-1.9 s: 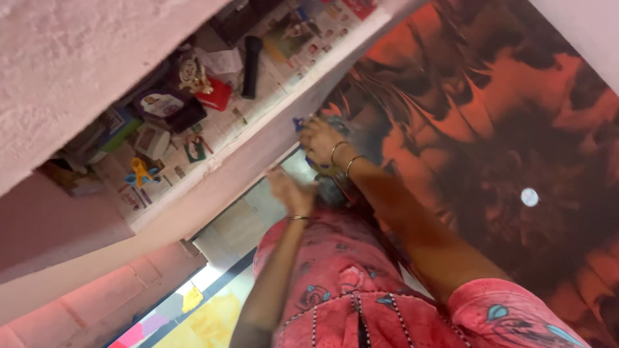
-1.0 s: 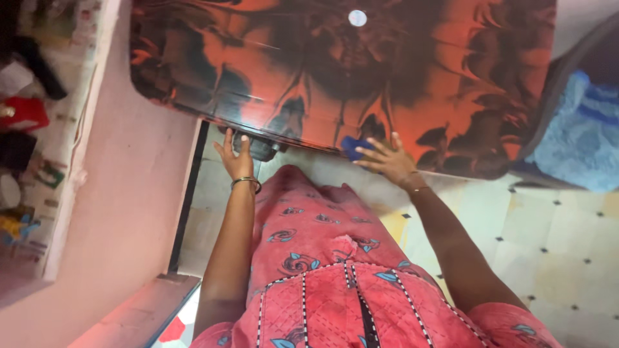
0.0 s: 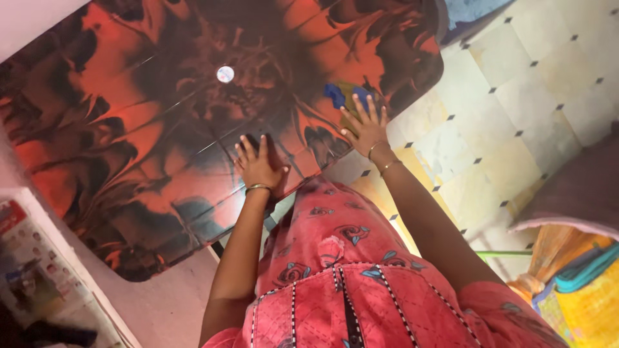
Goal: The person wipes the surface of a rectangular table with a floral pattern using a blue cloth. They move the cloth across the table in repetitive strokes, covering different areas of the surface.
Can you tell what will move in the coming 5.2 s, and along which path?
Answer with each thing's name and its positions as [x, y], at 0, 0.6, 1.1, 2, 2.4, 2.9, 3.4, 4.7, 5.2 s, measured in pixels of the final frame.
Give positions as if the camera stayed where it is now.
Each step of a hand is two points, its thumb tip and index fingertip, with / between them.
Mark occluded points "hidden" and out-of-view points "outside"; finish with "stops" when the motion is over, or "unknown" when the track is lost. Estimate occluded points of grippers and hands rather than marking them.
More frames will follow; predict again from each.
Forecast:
blue and olive cloth: [348, 98] [358, 51] outside [432, 52] [389, 121] [245, 205] [266, 193] [136, 274] [243, 212]
left hand: [286, 168]/[263, 135] [318, 137]/[309, 92] [316, 134]/[306, 85] [315, 134]/[297, 92] [278, 187]/[248, 164] [235, 241]/[207, 248] [252, 264]/[241, 271] [205, 306]/[193, 313] [203, 241]/[190, 242]
right hand: [344, 131]/[345, 107] [357, 79]/[353, 59] outside [420, 57]/[446, 44] [374, 106]/[381, 110] [250, 200]/[245, 203] [309, 192]/[287, 197] [165, 271]/[158, 270] [275, 208]/[255, 214]

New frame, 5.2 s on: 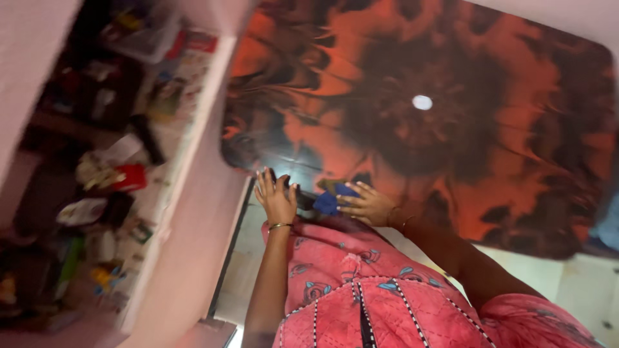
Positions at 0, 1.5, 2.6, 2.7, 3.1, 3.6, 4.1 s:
blue and olive cloth: [334, 195] [555, 169] outside [617, 228] outside [588, 94] [528, 96]
left hand: [295, 185]/[286, 176] [337, 139]/[325, 97] [326, 143]/[319, 96] [326, 142]/[319, 95] [330, 140]/[321, 95] stops
right hand: [357, 216]/[341, 205] [526, 173]/[545, 167] [606, 185]/[611, 181] [605, 225]/[611, 223] outside outside [487, 132]/[488, 120]

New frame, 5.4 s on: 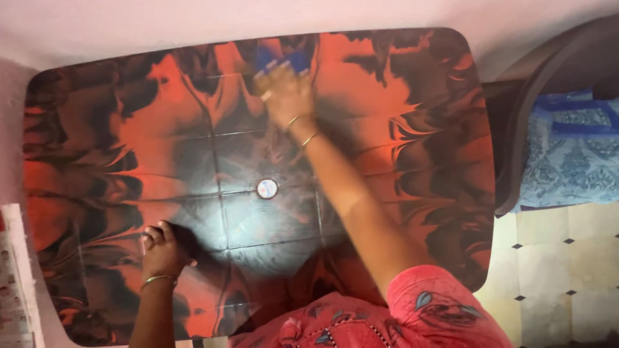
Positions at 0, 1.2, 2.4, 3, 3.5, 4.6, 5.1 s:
blue and olive cloth: [280, 64] [280, 164] [370, 175] [129, 118] [35, 184] [299, 292] [342, 255]
left hand: [195, 262]/[159, 220] [195, 260]/[157, 218] [186, 257]/[152, 224] [133, 298]/[71, 285] [133, 295]/[72, 280] [165, 319]/[138, 327] [182, 313]/[138, 314]
right hand: [271, 97]/[264, 75] [272, 198]/[261, 176] [334, 171]/[355, 156] [112, 144]/[112, 119] [58, 216]/[31, 201] [322, 322]/[302, 312] [308, 267]/[314, 249]

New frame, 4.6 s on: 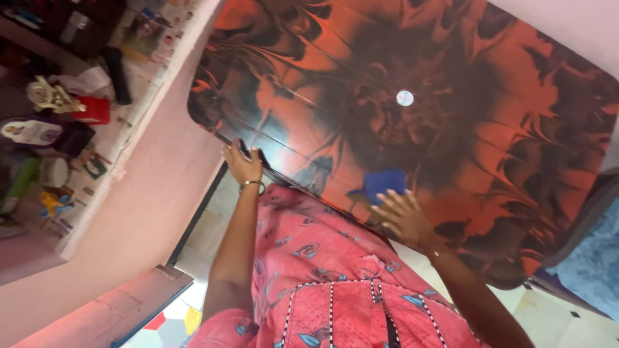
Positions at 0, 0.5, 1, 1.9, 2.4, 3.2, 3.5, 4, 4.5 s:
blue and olive cloth: [382, 189] [432, 184] [285, 79] [339, 123] [556, 139] [527, 275] [450, 255] [303, 228] [362, 285]
left hand: [254, 148]/[232, 139] [267, 154]/[239, 130] [265, 162]/[238, 122] [317, 165]/[314, 130] [345, 173]/[332, 121] [339, 182]/[332, 144] [307, 204]/[297, 173] [293, 222]/[277, 200] [351, 284]/[345, 275]
right hand: [383, 223]/[374, 204] [392, 181]/[408, 168] [285, 107]/[281, 88] [331, 154]/[327, 135] [525, 155]/[544, 142] [502, 260]/[532, 274] [417, 232]/[450, 247] [315, 241]/[314, 221] [383, 289]/[375, 275]

